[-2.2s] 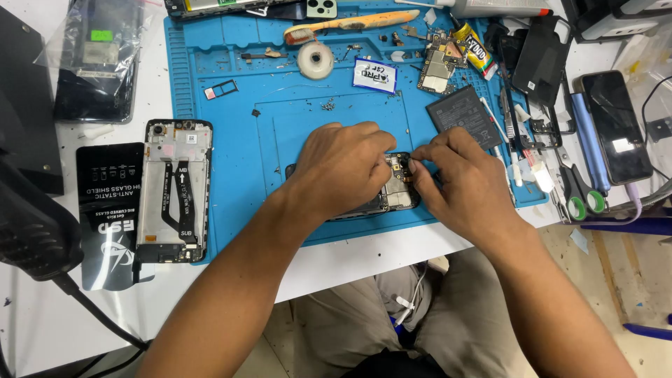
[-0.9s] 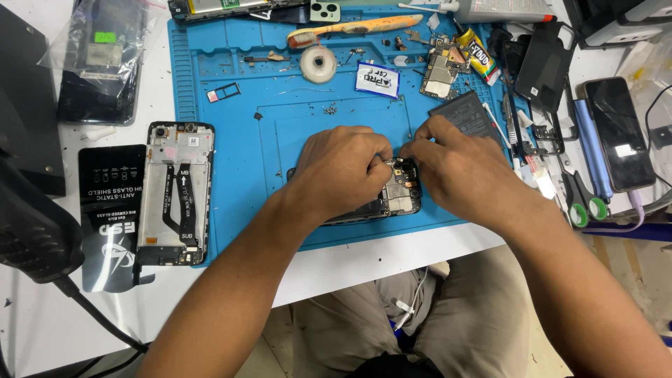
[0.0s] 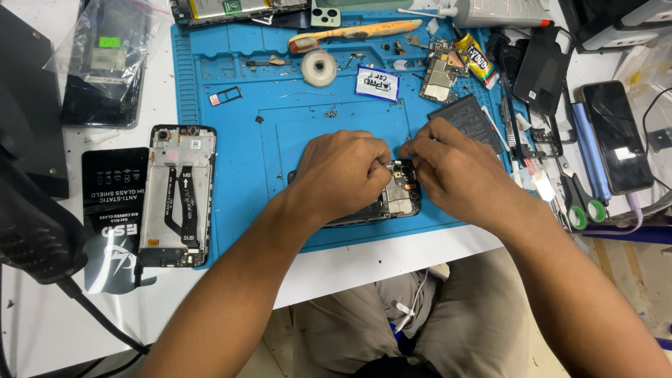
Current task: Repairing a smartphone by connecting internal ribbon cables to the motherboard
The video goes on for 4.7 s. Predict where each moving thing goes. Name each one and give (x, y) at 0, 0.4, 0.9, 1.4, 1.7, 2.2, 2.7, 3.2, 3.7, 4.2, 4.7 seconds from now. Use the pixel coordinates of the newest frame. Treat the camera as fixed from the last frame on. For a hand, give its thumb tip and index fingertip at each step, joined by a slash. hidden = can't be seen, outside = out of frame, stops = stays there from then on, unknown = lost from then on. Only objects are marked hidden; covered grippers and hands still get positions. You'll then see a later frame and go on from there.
left hand: (370, 164)/(368, 177) (369, 164)/(371, 176) (371, 162)/(372, 173) (369, 162)/(367, 176) (370, 163)/(370, 175) (370, 160)/(375, 171) (372, 165)/(373, 176) (372, 166)/(375, 176) (371, 166)/(378, 174) (372, 165)/(376, 173) (384, 188)/(380, 160)
right hand: (422, 160)/(410, 157) (416, 163)/(405, 160) (405, 171)/(401, 162) (405, 171)/(399, 159) (411, 167)/(402, 156) (414, 169)/(402, 159) (416, 168)/(401, 161) (417, 171)/(400, 162) (415, 175)/(399, 166) (414, 178)/(401, 173) (413, 161)/(401, 166)

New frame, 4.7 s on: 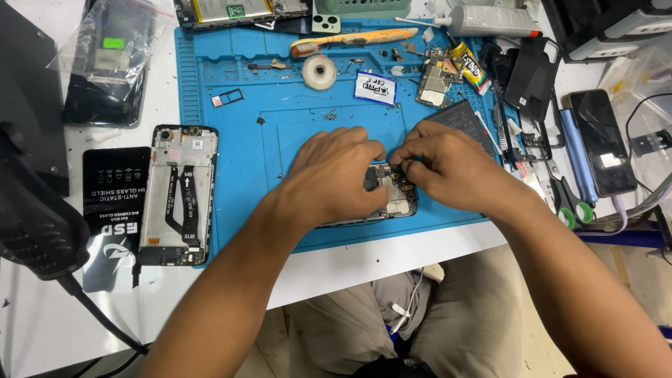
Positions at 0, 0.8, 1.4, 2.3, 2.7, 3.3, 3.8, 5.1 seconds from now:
left hand: (384, 188)/(379, 162) (393, 222)/(381, 169) (393, 201)/(378, 184) (393, 179)/(384, 160) (397, 181)/(383, 167) (400, 186)/(385, 174) (401, 192)/(387, 177) (401, 192)/(388, 179)
right hand: (411, 163)/(400, 168) (411, 162)/(406, 172) (421, 192)/(404, 179) (420, 167)/(397, 156) (415, 167)/(400, 168) (419, 173)/(406, 172) (417, 181)/(402, 176) (419, 179)/(409, 175)

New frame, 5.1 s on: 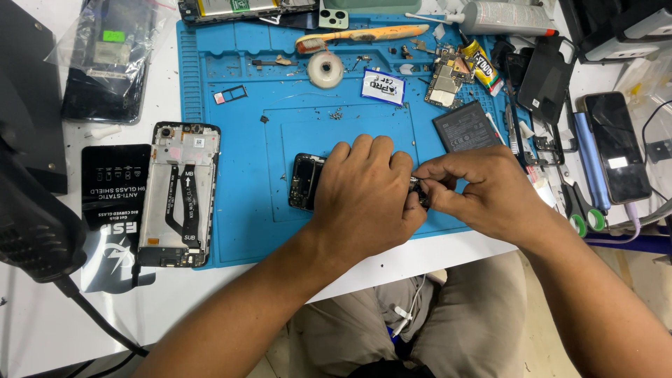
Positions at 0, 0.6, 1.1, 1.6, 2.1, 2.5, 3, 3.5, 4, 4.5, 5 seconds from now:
opened smartphone with exposed motherboard and black battery: (359, 190) (361, 190) (360, 191) (359, 190) (360, 189) (359, 187) (355, 186) (344, 177) (348, 181) (357, 185) (360, 189)
left hand: (407, 196)/(394, 182) (407, 196)/(394, 181) (406, 197)/(393, 184) (407, 197)/(395, 181) (408, 198)/(394, 182) (408, 196)/(391, 180) (371, 234)/(381, 169) (343, 210)/(361, 170) (361, 223)/(371, 156) (372, 225)/(384, 150) (374, 226)/(385, 158)
right hand: (426, 183)/(416, 179) (429, 184)/(413, 179) (427, 185)/(416, 183) (424, 185)/(414, 182) (426, 184)/(413, 180) (425, 180)/(413, 177) (438, 165)/(421, 154) (474, 190)/(462, 176) (459, 191)/(443, 183) (462, 194)/(448, 187) (446, 182)/(439, 177)

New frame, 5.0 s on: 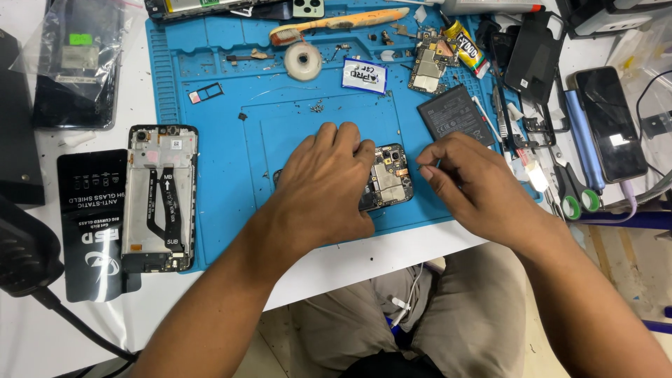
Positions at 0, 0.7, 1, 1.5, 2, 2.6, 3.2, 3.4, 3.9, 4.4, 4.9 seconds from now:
left hand: (360, 221)/(367, 150) (366, 223)/(368, 165) (359, 218)/(371, 156) stops
right hand: (428, 172)/(422, 167) (410, 176)/(399, 170) (393, 165)/(385, 166) (398, 166)/(388, 169) (401, 175)/(402, 170) (402, 166)/(400, 163) (394, 167)/(391, 160) (394, 166)/(391, 161) (397, 168)/(389, 164) (412, 183)/(398, 181) (413, 185)/(393, 176)

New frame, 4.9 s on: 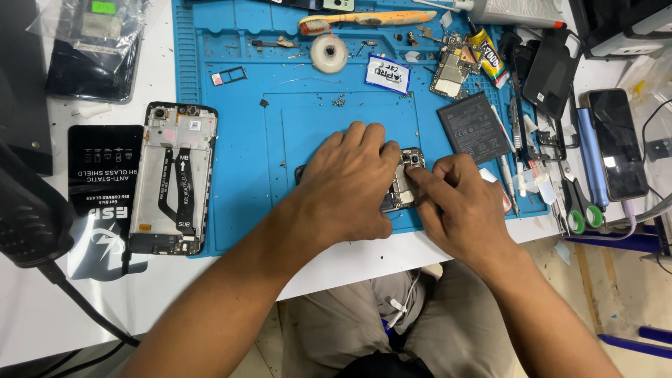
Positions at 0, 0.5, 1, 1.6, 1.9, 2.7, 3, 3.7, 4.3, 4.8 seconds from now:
right hand: (432, 188)/(413, 177) (433, 184)/(415, 169) (433, 185)/(414, 174) (430, 190)/(413, 178) (424, 189)/(409, 176) (432, 195)/(413, 173) (429, 189)/(412, 177) (443, 194)/(431, 175) (454, 172)/(454, 150) (430, 158)/(427, 138)

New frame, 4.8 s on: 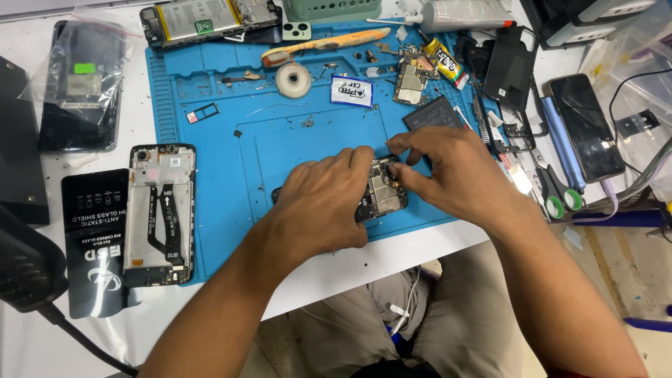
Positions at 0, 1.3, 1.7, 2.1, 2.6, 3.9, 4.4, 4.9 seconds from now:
opened smartphone with exposed motherboard and black battery: (342, 195) (340, 197) (340, 196) (341, 196) (361, 157) (371, 157) (369, 164) (368, 167)
left hand: (349, 224)/(363, 174) (350, 226)/(362, 171) (350, 227)/(362, 171) (351, 227)/(364, 170) (372, 192)/(356, 113) (352, 138)/(349, 133) (329, 135)/(333, 157) (336, 136)/(334, 151)
right hand: (393, 163)/(388, 145) (391, 164)/(383, 152) (392, 164)/(385, 154) (394, 148)/(382, 139) (410, 177)/(412, 137) (377, 205)/(377, 188) (380, 208)/(378, 194) (379, 210)/(378, 199)

